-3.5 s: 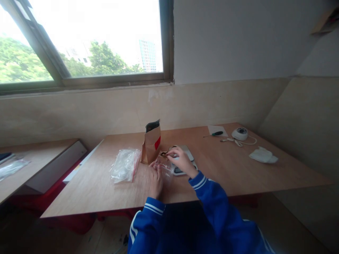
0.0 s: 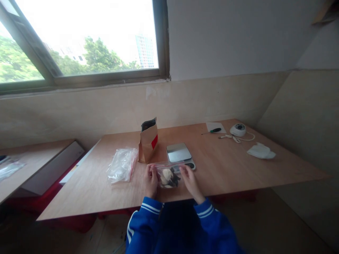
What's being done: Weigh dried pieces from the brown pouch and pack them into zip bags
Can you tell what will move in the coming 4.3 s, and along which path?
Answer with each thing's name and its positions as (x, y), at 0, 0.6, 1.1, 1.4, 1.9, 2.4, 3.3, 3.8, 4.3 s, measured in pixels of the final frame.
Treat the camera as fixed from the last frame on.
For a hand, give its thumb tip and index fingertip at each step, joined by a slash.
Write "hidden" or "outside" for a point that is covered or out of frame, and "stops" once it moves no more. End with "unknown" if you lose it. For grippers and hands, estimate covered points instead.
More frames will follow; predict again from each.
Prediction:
clear zip bag with red seal: (169, 176) (174, 175) (176, 175) stops
bunch of dark dried pieces: (175, 179) (182, 176) (183, 177) stops
pale round dried piece: (167, 174) (174, 172) (174, 173) (175, 173) (175, 173) (175, 173) (174, 174) (176, 175) (176, 176)
left hand: (153, 166)/(156, 171) (162, 166)/(161, 168) (162, 166)/(162, 168) stops
right hand: (181, 168)/(179, 166) (189, 165)/(187, 165) (191, 165)/(188, 165) (192, 165)/(190, 165) (192, 165)/(190, 165) (191, 165)/(190, 165) (192, 166)/(190, 167) (190, 166)/(190, 164) (189, 166)/(188, 166)

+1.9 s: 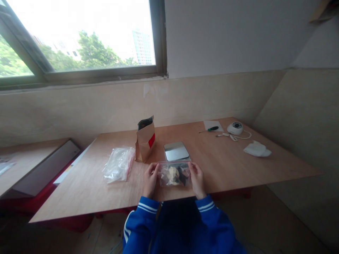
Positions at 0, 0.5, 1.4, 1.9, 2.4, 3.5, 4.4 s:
right hand: (189, 163)/(187, 164) (189, 164)/(187, 164) (189, 164)/(188, 165) (187, 164)/(187, 162) (187, 165)/(185, 165) (186, 166)/(185, 165) (184, 167)/(182, 164)

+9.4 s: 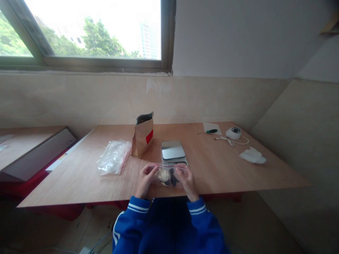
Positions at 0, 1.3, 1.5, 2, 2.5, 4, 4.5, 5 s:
clear zip bag with red seal: (167, 175) (174, 184) (174, 181) (175, 183) (174, 185) (172, 184) stops
bunch of dark dried pieces: (173, 179) (183, 186) (181, 185) (182, 186) (183, 187) (178, 189) stops
pale round dried piece: (165, 175) (173, 183) (172, 182) (174, 183) (175, 184) (170, 185) stops
left hand: (158, 167)/(159, 167) (160, 174)/(160, 175) (162, 174)/(162, 172) (163, 177)/(160, 177) (160, 179)/(157, 180) (163, 178)/(161, 176) (160, 179)/(159, 178) (165, 180)/(163, 179)
right hand: (176, 168)/(176, 167) (189, 171)/(186, 172) (185, 173)/(182, 169) (186, 173)/(184, 175) (186, 173)/(184, 174) (179, 175)/(178, 173) (180, 177)/(178, 178) (178, 178)/(176, 179)

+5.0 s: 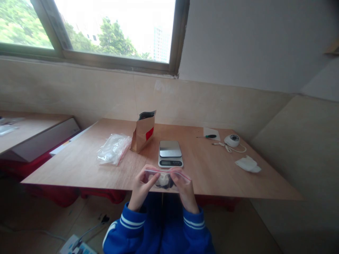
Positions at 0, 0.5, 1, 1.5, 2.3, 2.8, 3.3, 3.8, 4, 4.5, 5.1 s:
clear zip bag with red seal: (165, 179) (164, 179) (164, 178) (164, 177) (164, 178) (165, 176) (161, 182) (158, 198) (202, 166) (205, 163) (199, 147)
bunch of dark dried pieces: (169, 183) (168, 184) (167, 185) (166, 185) (165, 185) (167, 183) (166, 181) (173, 185) (207, 173) (204, 163) (200, 152)
pale round dried piece: (164, 180) (164, 179) (163, 180) (163, 180) (163, 181) (164, 178) (158, 176) (160, 180) (199, 164) (199, 159) (196, 153)
left hand: (159, 173)/(158, 172) (158, 172)/(157, 173) (160, 174)/(159, 172) (160, 173)/(159, 173) (162, 174)/(161, 174) (162, 171)/(162, 171) (149, 162)/(153, 169) (145, 159)/(153, 166) (138, 159)/(149, 160) (139, 157)/(134, 150) (140, 149)/(134, 141)
right hand: (171, 173)/(169, 174) (171, 172)/(170, 175) (168, 174)/(167, 173) (167, 174)/(166, 173) (166, 175)/(166, 176) (169, 169)/(168, 173) (173, 169)/(170, 170) (187, 164)/(174, 166) (223, 157)/(213, 153) (199, 164)/(208, 158) (181, 144)/(182, 136)

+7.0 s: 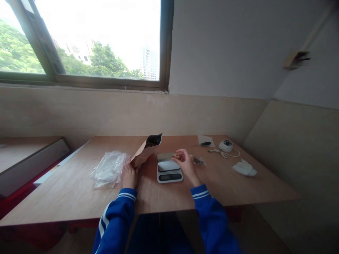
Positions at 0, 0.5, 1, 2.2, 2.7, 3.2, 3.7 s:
reddish-brown dried piece: (176, 156) (167, 165) stops
right hand: (173, 157)/(177, 152) (167, 161)/(166, 159) (156, 140)/(151, 141) unknown

